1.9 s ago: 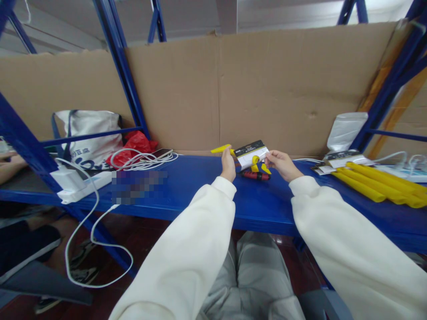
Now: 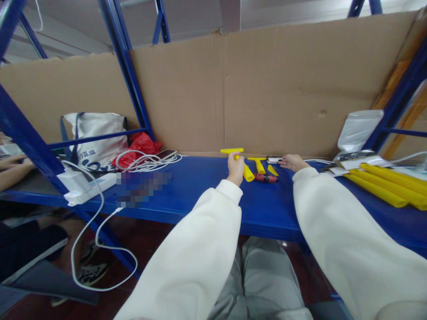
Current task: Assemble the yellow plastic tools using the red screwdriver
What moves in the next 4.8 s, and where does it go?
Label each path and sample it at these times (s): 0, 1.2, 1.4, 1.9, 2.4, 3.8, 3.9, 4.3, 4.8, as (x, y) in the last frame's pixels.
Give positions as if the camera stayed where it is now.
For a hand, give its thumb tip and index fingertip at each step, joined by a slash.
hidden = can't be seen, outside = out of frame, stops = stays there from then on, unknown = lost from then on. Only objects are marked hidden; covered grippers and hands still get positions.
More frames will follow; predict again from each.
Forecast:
yellow T-shaped plastic tool: (240, 164) (242, 164) (242, 164) (246, 166) (245, 171) (237, 171) stops
red and black screwdriver: (264, 179) (264, 179) (264, 179) (264, 179) (263, 178) (280, 155) stops
right hand: (277, 156)/(279, 153) (273, 159)/(275, 155) (273, 160)/(273, 156) (276, 156)/(278, 154) (261, 174)/(268, 179) (286, 140)/(292, 152) stops

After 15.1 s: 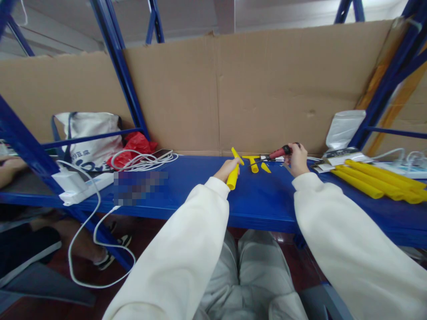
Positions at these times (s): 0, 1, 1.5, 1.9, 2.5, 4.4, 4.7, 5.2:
yellow T-shaped plastic tool: (234, 172) (243, 173) (244, 174) (244, 175) (242, 174) (240, 161) (229, 166) (232, 169)
red and black screwdriver: (277, 154) (253, 175) stops
left hand: (239, 162)/(241, 165) (250, 164)/(251, 166) (252, 167)/(254, 168) (253, 167)/(254, 169) (249, 164)/(251, 166) (242, 152)/(245, 150) (228, 158)/(233, 155) (233, 160)/(236, 156)
right hand: (285, 140)/(289, 145) (254, 165)/(258, 166) (255, 163)/(260, 164) (253, 163)/(260, 164) (280, 158)/(277, 160) (267, 169)/(261, 167) (265, 171)/(260, 170) (270, 171)/(264, 171)

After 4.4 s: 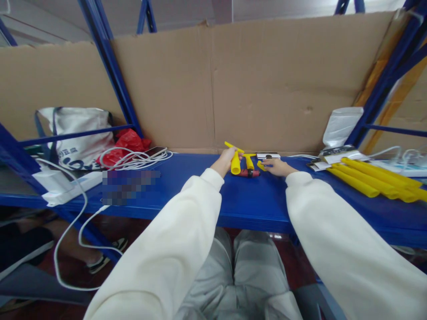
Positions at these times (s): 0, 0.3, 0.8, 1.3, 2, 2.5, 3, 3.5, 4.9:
yellow T-shaped plastic tool: (236, 159) (224, 164) (228, 167) (227, 168) (227, 170) (226, 170) (226, 172) stops
red and black screwdriver: (248, 173) (248, 173) (248, 173) (248, 173) (241, 175) (247, 162) (269, 150) (264, 150) (263, 152)
small yellow plastic nozzle: (261, 165) (263, 165) (267, 165) stops
left hand: (237, 150)/(241, 148) (224, 157)/(228, 153) (228, 158)/(232, 155) (231, 161)/(232, 156) (231, 162)/(227, 155) (228, 162)/(225, 154) (230, 164)/(227, 155) (233, 167)/(231, 159) (234, 167)/(232, 159)
right hand: (263, 167)/(258, 166) (262, 169)/(256, 169) (267, 169)/(261, 169) (264, 168)/(264, 169) (248, 176)/(253, 176) (254, 150)/(265, 157) (285, 131)/(286, 143) (278, 134)/(279, 146) (275, 136)/(278, 148)

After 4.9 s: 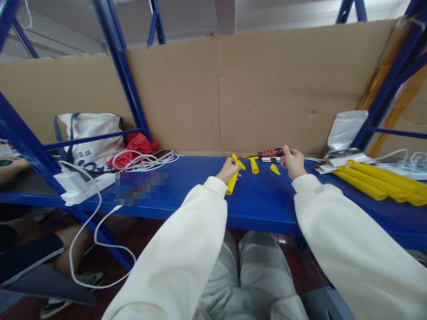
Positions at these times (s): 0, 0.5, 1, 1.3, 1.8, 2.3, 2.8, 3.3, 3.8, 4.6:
right hand: (280, 139)/(283, 151) (278, 144)/(282, 150) (276, 145)/(282, 151) (275, 143)/(280, 150) (276, 143)/(280, 151) (274, 144)/(281, 152) (275, 142)/(280, 150) (275, 144)/(280, 150) (274, 146)/(280, 150) (275, 142)/(281, 153)

